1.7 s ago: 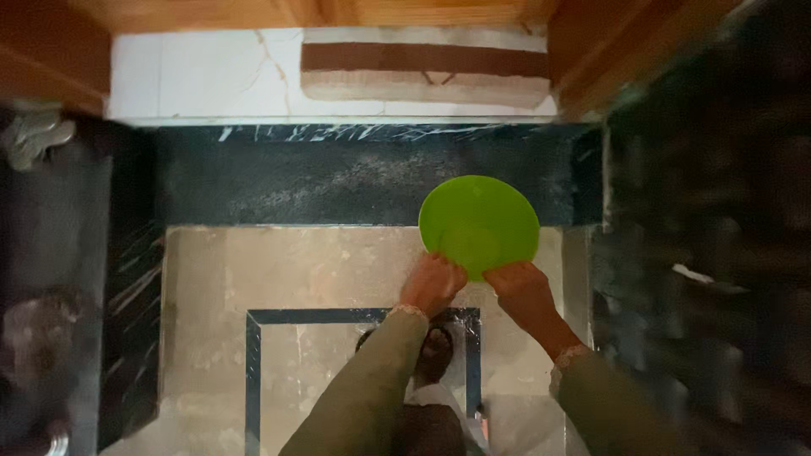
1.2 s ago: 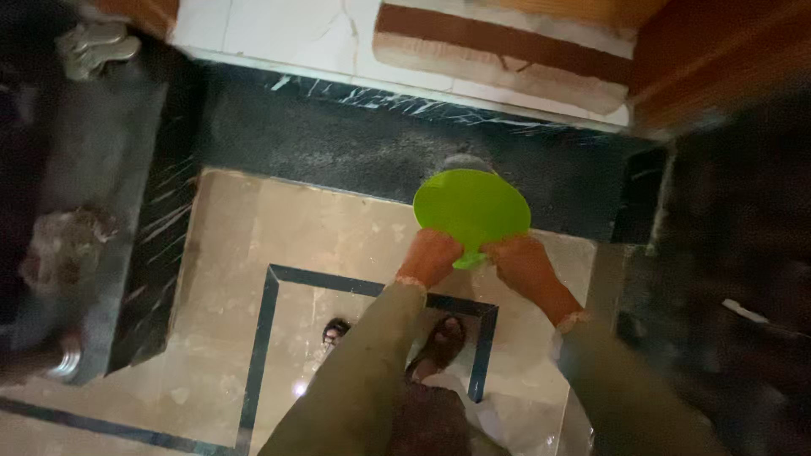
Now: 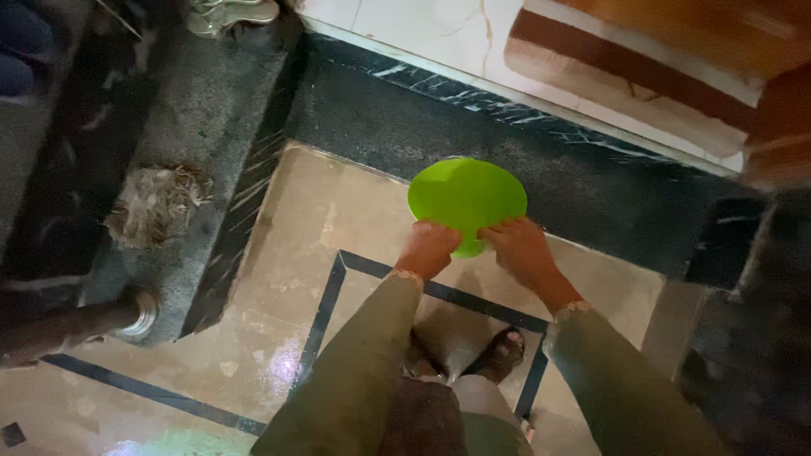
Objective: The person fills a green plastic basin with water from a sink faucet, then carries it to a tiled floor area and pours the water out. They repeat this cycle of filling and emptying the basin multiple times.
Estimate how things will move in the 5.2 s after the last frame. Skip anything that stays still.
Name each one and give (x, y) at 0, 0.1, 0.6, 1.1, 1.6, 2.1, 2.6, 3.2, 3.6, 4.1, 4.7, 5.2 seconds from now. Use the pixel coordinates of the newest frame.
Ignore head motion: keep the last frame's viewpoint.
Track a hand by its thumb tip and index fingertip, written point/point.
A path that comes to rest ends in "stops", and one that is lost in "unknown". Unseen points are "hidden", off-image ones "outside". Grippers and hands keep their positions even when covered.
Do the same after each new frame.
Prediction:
green plastic basin: (468, 203) (458, 200) (404, 150) (359, 126) (333, 122) (294, 171) (269, 243) (237, 304) (225, 358) (201, 452) outside outside
left hand: (440, 245)/(448, 240) (439, 241)/(443, 238) (397, 207)/(401, 204) (369, 183)/(372, 174) (354, 162)/(356, 162) (329, 203)/(328, 196) (305, 250)/(285, 251) (284, 302)/(266, 301) (296, 380)/(293, 370) outside outside outside
right hand: (498, 246)/(484, 237) (488, 228)/(475, 218) (444, 179)/(429, 176) (403, 144)/(386, 137) (376, 116)/(357, 120) (328, 152)/(310, 161) (259, 248)/(254, 243) (237, 309)/(233, 301) (297, 335)/(278, 346) (288, 395)/(275, 419) outside outside

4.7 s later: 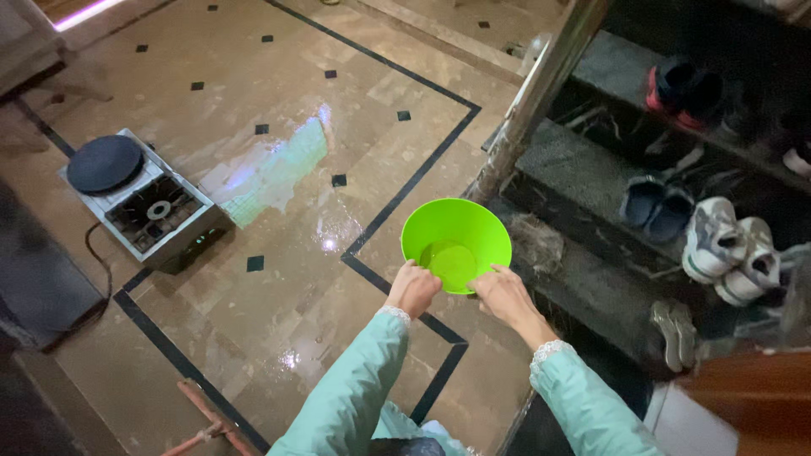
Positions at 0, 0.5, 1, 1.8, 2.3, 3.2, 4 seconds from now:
green plastic basin: (456, 244) (416, 149) (389, 65) outside outside outside outside
left hand: (425, 293)/(427, 295) (387, 194)/(387, 196) (369, 115)/(374, 119) (390, 8)/(390, 10) outside outside outside
right hand: (487, 301)/(471, 286) (439, 198)/(428, 187) (407, 108)/(394, 90) (424, 9)/outside outside outside outside

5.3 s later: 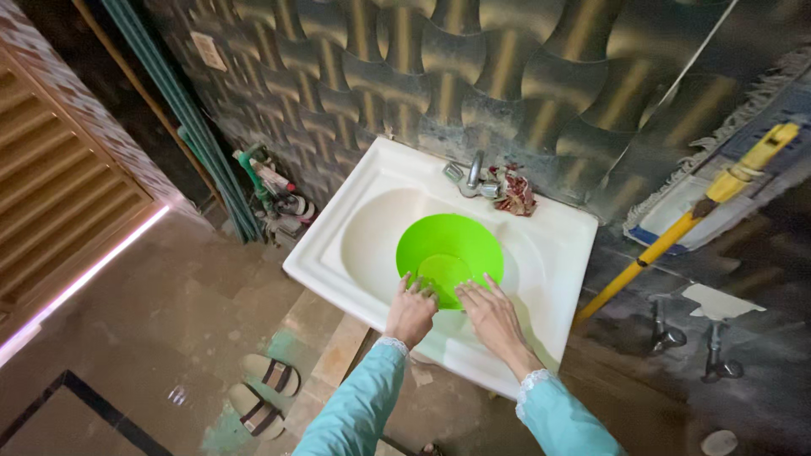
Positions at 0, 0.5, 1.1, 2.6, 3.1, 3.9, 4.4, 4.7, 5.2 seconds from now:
green plastic basin: (450, 260) (454, 235) (454, 225) (454, 217) (455, 222) stops
faucet knob wrapped in red cloth: (509, 191) (509, 191) (509, 191) (523, 172) (520, 170) (520, 172) (516, 164) (515, 162) (516, 174)
left hand: (427, 311)/(433, 299) (430, 286)/(434, 279) (435, 279)/(442, 264) (458, 276)/(453, 254) (440, 275)/(451, 270) (439, 275)/(451, 272) (436, 275)/(453, 265) (435, 276)/(451, 266) (449, 272)/(452, 246)
right hand: (475, 313)/(459, 289) (465, 284)/(460, 269) (461, 284)/(458, 264) (504, 171)/(507, 170) (496, 173)/(502, 168) (507, 184)/(509, 177) (494, 170)/(506, 165) (500, 177)/(506, 157) (498, 206)/(499, 184)

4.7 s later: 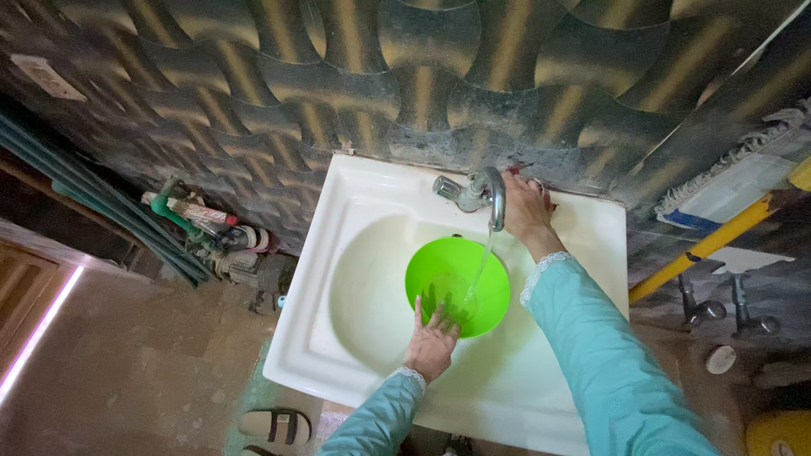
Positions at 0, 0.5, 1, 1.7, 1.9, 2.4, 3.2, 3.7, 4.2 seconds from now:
green plastic basin: (457, 286) (465, 303) stops
faucet knob wrapped in red cloth: (526, 195) (537, 223) stops
left hand: (442, 344)/(458, 322) (461, 342)/(455, 303) (457, 320)/(454, 274) (459, 327)/(454, 282) (460, 330)/(455, 285) (465, 330)/(460, 288) (498, 337)/(505, 294) (550, 358)/(571, 315) (600, 397)/(634, 355)
right hand: (499, 201)/(502, 172) (506, 245)/(502, 214) (477, 314)/(502, 270) (485, 326)/(514, 288) (487, 331)/(516, 293) (490, 332)/(516, 293) (526, 344)/(556, 303) (577, 368)/(634, 340) (630, 411)/(708, 398)

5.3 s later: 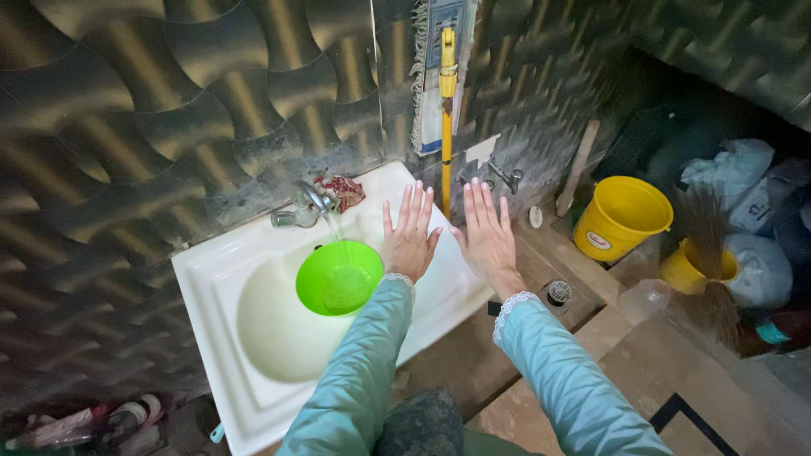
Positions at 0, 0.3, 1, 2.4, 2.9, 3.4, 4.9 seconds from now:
left hand: (441, 230)/(428, 189) (435, 231)/(421, 191) (391, 267)/(377, 229) (350, 305)/(325, 284) (355, 317)/(330, 298) (352, 315)/(325, 300) (348, 313)/(323, 297)
right hand: (452, 229)/(470, 185) (449, 228)/(466, 183) (399, 254)/(407, 211) (348, 302)/(339, 266) (349, 310)/(344, 277) stops

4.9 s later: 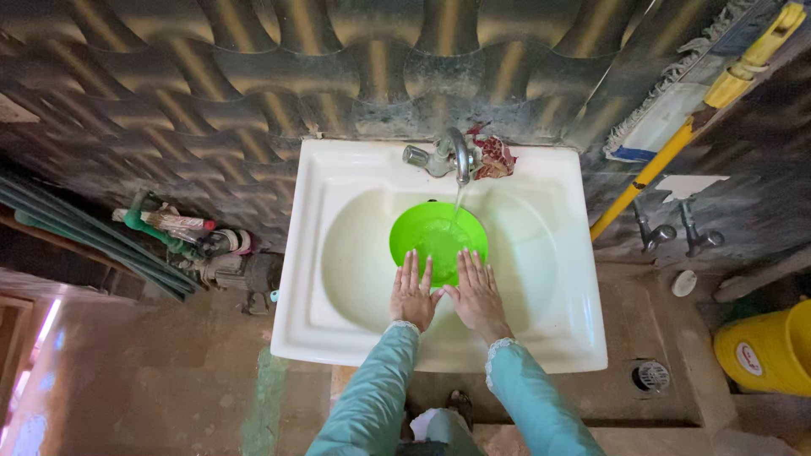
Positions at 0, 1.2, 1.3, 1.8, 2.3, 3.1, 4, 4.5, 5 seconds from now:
left hand: (445, 289)/(429, 257) (446, 291)/(427, 257) (446, 291)/(427, 257) (446, 290)/(426, 256) (446, 291)/(427, 256) (446, 290)/(427, 256) (461, 286)/(442, 250) (479, 286)/(459, 251) (478, 283)/(457, 250)
right hand: (446, 288)/(462, 253) (446, 288)/(460, 253) (446, 287)/(461, 253) (446, 288)/(460, 252) (446, 288)/(461, 253) (445, 287)/(462, 252) (457, 240)/(465, 210) (469, 167)/(466, 153) (475, 173)/(471, 145)

